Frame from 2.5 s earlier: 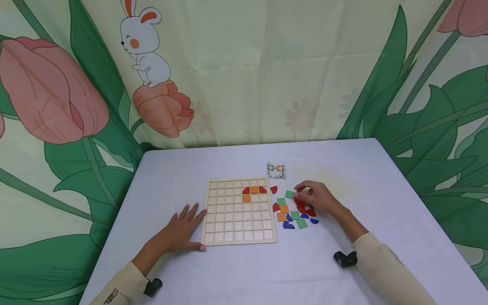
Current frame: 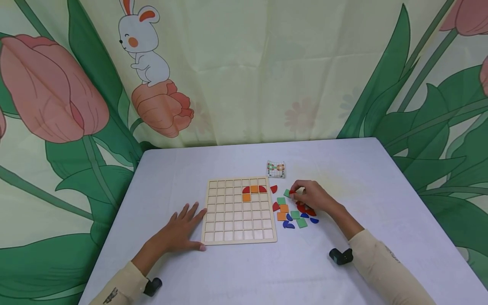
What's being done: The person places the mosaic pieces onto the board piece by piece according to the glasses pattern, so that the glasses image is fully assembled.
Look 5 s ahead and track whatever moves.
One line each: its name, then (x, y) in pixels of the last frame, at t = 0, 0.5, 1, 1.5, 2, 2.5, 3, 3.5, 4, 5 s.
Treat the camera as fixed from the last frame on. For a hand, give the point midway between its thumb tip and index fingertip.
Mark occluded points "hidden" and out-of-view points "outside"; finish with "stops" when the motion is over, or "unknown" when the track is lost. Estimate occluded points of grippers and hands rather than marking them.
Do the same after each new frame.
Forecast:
red quarter-circle mosaic piece: (293, 192) (288, 192) (287, 192) (282, 193) (278, 196) (274, 196) (268, 198) (263, 201) (257, 203) (249, 205)
right hand: (293, 197) (288, 196) (286, 195) (283, 196) (279, 198) (275, 199) (270, 201) (264, 204) (258, 207) (252, 208)

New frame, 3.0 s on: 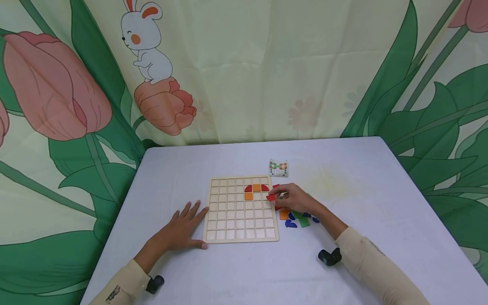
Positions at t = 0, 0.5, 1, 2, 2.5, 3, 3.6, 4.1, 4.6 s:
red quarter-circle mosaic piece: (271, 197) (265, 200) (259, 202) (251, 204) stops
right hand: (272, 200) (267, 203) (260, 206) (254, 207) (253, 207) (254, 207) (254, 207) (261, 205) (281, 199)

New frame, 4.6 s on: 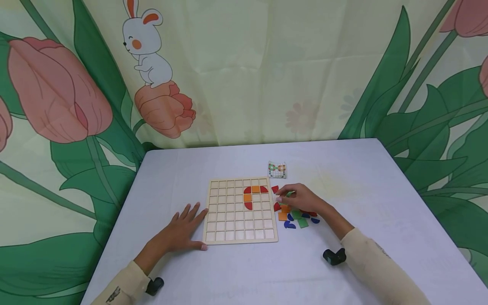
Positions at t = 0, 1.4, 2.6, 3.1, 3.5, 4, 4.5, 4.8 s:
right hand: (279, 200) (286, 210) stops

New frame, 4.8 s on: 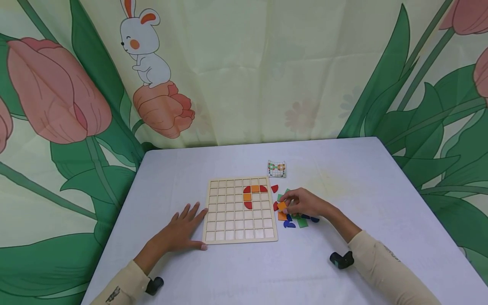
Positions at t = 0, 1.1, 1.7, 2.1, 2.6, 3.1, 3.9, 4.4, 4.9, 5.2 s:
orange square mosaic piece: (281, 206) (275, 204) (271, 202) (266, 202) (263, 203) (260, 204) stops
right hand: (284, 209) (277, 206) (274, 203) (268, 204) (265, 204) (262, 206) stops

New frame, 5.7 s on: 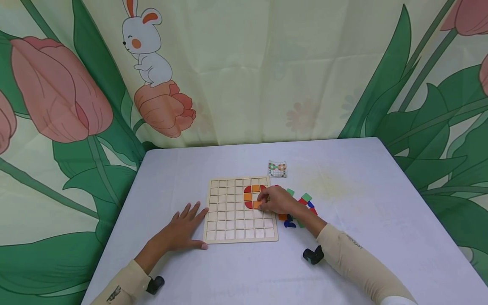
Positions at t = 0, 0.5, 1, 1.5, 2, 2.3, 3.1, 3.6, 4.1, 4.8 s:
right hand: (260, 207) (266, 202) (284, 196) (285, 192) (279, 188) (279, 188) (277, 189) (274, 190) (276, 191) (277, 195)

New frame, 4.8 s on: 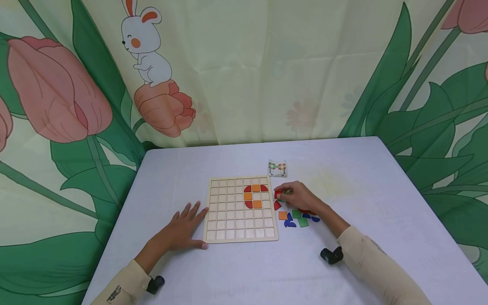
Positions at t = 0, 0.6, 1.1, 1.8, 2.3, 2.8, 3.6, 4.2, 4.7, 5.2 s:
red quarter-circle mosaic piece: (278, 192) (278, 193) (276, 195) (272, 197) (270, 198) (268, 202) stops
right hand: (277, 195) (277, 195) (275, 196) (271, 199) (271, 200) (268, 203) (266, 205) (266, 206) (267, 203) (278, 199)

